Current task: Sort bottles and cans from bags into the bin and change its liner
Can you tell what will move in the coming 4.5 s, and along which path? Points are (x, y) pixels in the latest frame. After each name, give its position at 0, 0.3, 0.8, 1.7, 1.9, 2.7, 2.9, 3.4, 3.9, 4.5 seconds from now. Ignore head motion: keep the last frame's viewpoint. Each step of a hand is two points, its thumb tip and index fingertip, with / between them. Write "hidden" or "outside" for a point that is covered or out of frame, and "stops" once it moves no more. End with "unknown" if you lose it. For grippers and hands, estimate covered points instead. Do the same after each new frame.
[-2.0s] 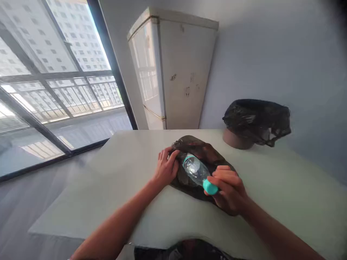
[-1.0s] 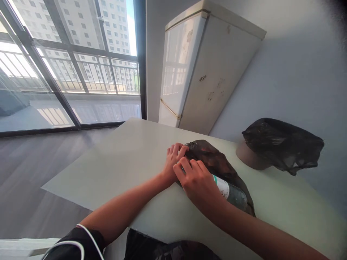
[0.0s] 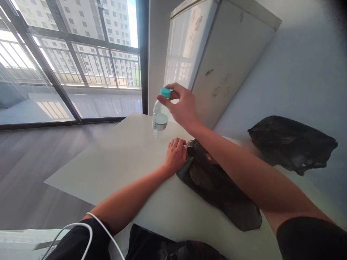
clear plastic bottle with teal cap: (160, 114) (147, 122) (152, 126) stops
black plastic bag: (214, 185) (211, 186) (210, 185) (206, 147) (218, 177) (225, 178) (224, 178) (223, 177) (223, 178) (226, 178)
left hand: (183, 147)/(186, 147) (185, 152)/(188, 155) (187, 157)/(186, 163) (189, 159)/(189, 165) (189, 163)/(187, 167) (191, 167)/(188, 169) stops
right hand: (159, 95)/(164, 92) (139, 108)/(146, 106) (146, 124)/(151, 117) (192, 157)/(190, 157) (188, 179)/(186, 176) (189, 180)/(188, 182) (188, 180)/(187, 173) (188, 179)/(186, 172) (189, 179)/(186, 169) (190, 180)/(187, 177)

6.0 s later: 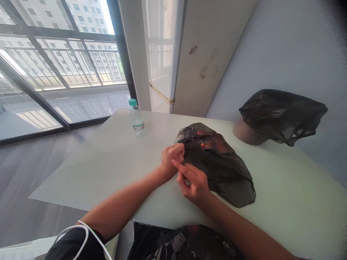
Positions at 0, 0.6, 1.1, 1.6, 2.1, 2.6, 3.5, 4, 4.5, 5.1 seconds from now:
black plastic bag: (218, 163) (224, 159) (214, 165) (213, 165) (213, 166) (214, 166) (214, 167) stops
left hand: (178, 155)/(177, 157) (183, 147)/(184, 141) (180, 144)/(184, 143) stops
right hand: (180, 173)/(172, 161) (191, 166)/(193, 174) (215, 147)/(217, 135) (217, 149)/(213, 144) (214, 150)/(210, 145) (215, 150)/(210, 148) (215, 150)/(210, 148) (215, 150)/(210, 148) (217, 148)/(212, 147) (216, 149)/(213, 149)

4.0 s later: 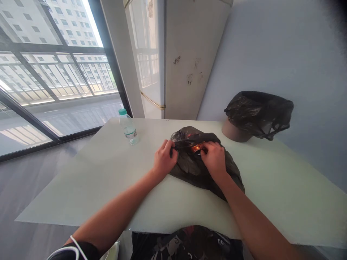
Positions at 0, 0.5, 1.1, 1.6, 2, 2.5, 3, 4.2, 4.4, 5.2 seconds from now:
black plastic bag: (198, 166) (198, 166) (199, 167) (196, 174) (188, 179) (188, 179) (188, 179) (188, 179) (188, 179) (195, 172)
orange soda can: (197, 148) (197, 148) (196, 151) (200, 152) (209, 146) (183, 148) (183, 151) (161, 127) (154, 132) (156, 135)
left hand: (172, 150)/(175, 149) (172, 149)/(175, 149) (171, 149)/(174, 149) (173, 151)/(175, 147) (192, 164)/(185, 144) (190, 158)/(175, 135) (184, 154)/(179, 139) (186, 156)/(180, 137) (185, 156)/(182, 140) (173, 151)/(177, 144)
right hand: (205, 151)/(200, 149) (206, 149)/(201, 148) (204, 150)/(202, 150) (210, 151)/(210, 152) (228, 144)/(228, 143) (194, 145)/(192, 145) (193, 149)/(192, 148) (162, 130)/(160, 119) (154, 133)/(155, 125) (178, 130)/(186, 137)

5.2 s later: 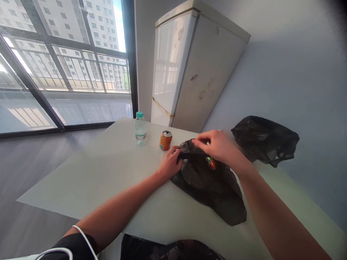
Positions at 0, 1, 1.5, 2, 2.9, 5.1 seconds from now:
black plastic bag: (210, 182) (224, 160) (210, 188) (209, 168) hidden (217, 190)
clear plastic bottle with teal cap: hidden (202, 168) (216, 170) (132, 152) (124, 149) (124, 149)
left hand: (180, 159)/(184, 153) (177, 162)/(185, 150) (181, 166)/(188, 159) (187, 170)/(188, 166) unknown
right hand: (192, 140)/(198, 148) (201, 169)/(200, 162) (232, 166)/(227, 162) (125, 145)/(137, 145) (167, 168)/(172, 173) (171, 154)/(173, 147)

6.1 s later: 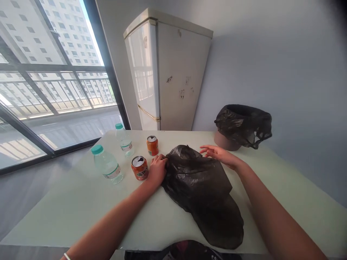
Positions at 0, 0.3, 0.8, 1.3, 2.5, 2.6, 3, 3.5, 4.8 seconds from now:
black plastic bag: (202, 190) (205, 197) (210, 171) (267, 136) (194, 187) (195, 191) (192, 200) (187, 173) (181, 176)
left hand: (162, 166)/(168, 167) (165, 167)/(172, 168) (166, 162)/(172, 163) (176, 166)/(175, 158) (184, 175)/(178, 187) (184, 174)/(177, 186) (187, 179)/(177, 190) (189, 191)/(176, 195) (171, 159)/(184, 182)
right hand: (207, 148)/(200, 146) (194, 158)/(189, 152) (241, 135)/(251, 131) (210, 162)/(207, 165) (180, 147)/(187, 142) (183, 142)/(187, 131) (164, 161)/(169, 170) (211, 113)/(214, 132) (184, 164)/(185, 169)

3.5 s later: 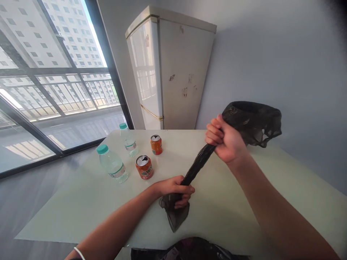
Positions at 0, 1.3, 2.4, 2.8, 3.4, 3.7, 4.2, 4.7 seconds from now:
black plastic bag: (192, 172) (185, 175) (176, 148) (180, 152) (186, 169) (189, 169) (178, 151) (180, 150)
left hand: (195, 191)/(182, 195) (175, 158)/(189, 182) (180, 171)/(180, 166) (183, 177)/(183, 174) (182, 191)/(185, 186) (183, 193)/(185, 188) (182, 179)/(178, 174) (182, 181)/(182, 175)
right hand: (217, 110)/(220, 130) (188, 163)/(190, 168) (191, 144)/(184, 133) (171, 155)/(171, 156) (178, 141)/(188, 150) (192, 130)/(203, 143) (198, 129)/(184, 139) (174, 147)/(171, 156)

